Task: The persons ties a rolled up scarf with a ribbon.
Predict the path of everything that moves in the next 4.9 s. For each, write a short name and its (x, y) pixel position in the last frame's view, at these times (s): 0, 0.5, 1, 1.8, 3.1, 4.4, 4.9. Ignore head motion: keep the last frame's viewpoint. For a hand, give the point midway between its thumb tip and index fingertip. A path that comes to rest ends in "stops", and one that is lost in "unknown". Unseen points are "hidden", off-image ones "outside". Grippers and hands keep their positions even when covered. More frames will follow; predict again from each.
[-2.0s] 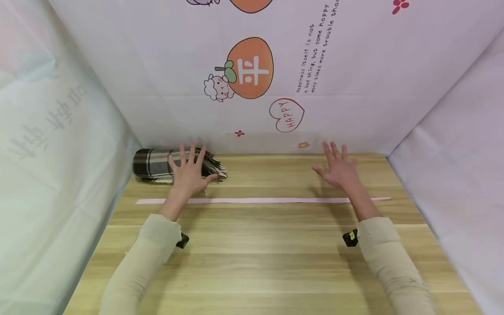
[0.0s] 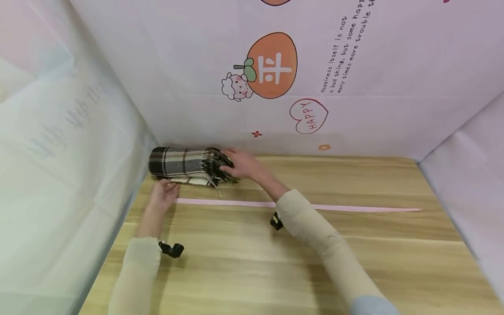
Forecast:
rolled plaid scarf: (191, 165) (190, 163) (188, 163) (189, 164) (196, 152) (212, 167) (235, 179)
left hand: (171, 181) (174, 176) (178, 163) (182, 156) (186, 146) (200, 140) (217, 138)
right hand: (224, 159) (203, 163) (206, 170) (208, 175) (212, 147) (236, 172) (255, 184)

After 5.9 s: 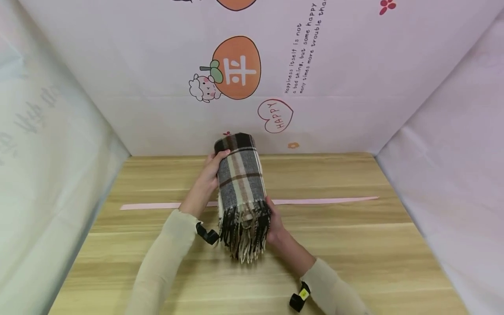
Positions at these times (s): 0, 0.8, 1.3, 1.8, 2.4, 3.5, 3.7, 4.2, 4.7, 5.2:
rolled plaid scarf: (241, 191) (255, 204) (257, 208) (256, 208) (256, 207) (254, 205) (254, 203) (254, 194) stops
pink ribbon: (276, 202) (276, 202) (276, 202) (276, 202) (276, 202) (275, 198) (276, 197) (277, 191) stops
left hand: (233, 150) (250, 164) (253, 170) (252, 171) (245, 168) (245, 198) (246, 196) (240, 189) (180, 194) (151, 196)
right hand: (265, 200) (275, 213) (275, 217) (277, 220) (283, 246) (274, 200) (275, 199) (279, 192) (324, 193) (364, 192)

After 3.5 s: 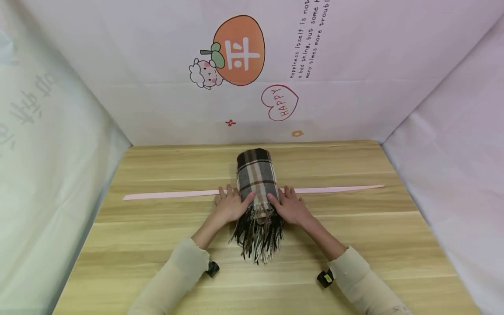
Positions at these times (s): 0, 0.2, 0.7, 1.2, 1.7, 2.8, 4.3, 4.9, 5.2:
rolled plaid scarf: (257, 196) (258, 194) (258, 185) stops
pink ribbon: (281, 190) (282, 188) (282, 182) (281, 182) (281, 182) (281, 182) (233, 179) stops
left hand: (249, 190) (250, 187) (244, 180) (182, 185) (153, 188) (213, 181) (218, 173) (228, 168) (237, 172)
right hand: (279, 191) (279, 190) (283, 183) (329, 184) (370, 182) (303, 176) (301, 173) (294, 166) (284, 169)

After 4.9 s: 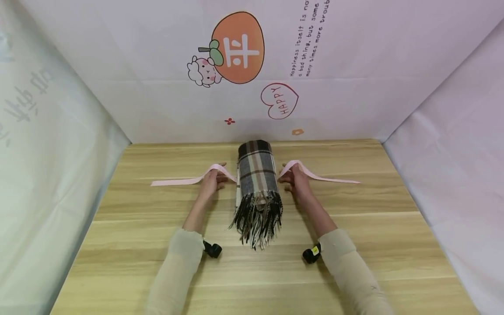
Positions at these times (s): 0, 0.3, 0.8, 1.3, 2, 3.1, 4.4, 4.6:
pink ribbon: (232, 179) (233, 177) (233, 177) (276, 167) (244, 155) (263, 154) (256, 157) (257, 157)
left hand: (227, 167) (236, 171) (237, 170) (246, 164) (253, 159) (265, 156) (268, 164) (267, 163)
right hand: (294, 165) (283, 168) (287, 165) (281, 162) (275, 157) (267, 156) stops

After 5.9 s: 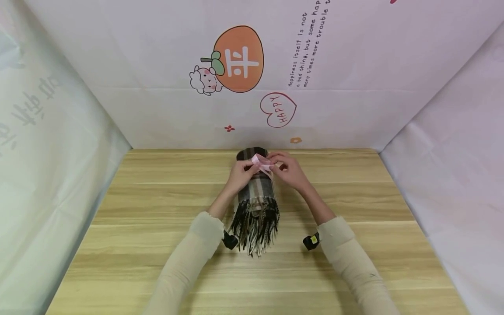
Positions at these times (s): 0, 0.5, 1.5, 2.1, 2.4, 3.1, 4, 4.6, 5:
right hand: (274, 167) (280, 170) (281, 168) (267, 169) (269, 165) (268, 159) (262, 159) (266, 158) (267, 164)

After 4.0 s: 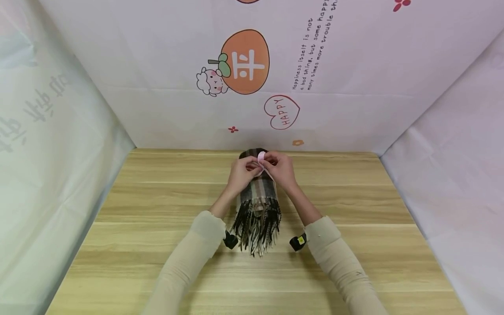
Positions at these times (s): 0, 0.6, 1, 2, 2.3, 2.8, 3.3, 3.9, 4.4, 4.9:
pink ribbon: (261, 160) (262, 164) (261, 164) (261, 173) stops
left hand: (267, 165) (267, 167) (267, 167) (248, 161) (219, 161) (203, 175) (205, 181) (208, 178) (204, 180) (209, 181)
right hand: (265, 160) (270, 159) (270, 165) (286, 168) (305, 165) (328, 168) (315, 168) (273, 173) (299, 172) (323, 186)

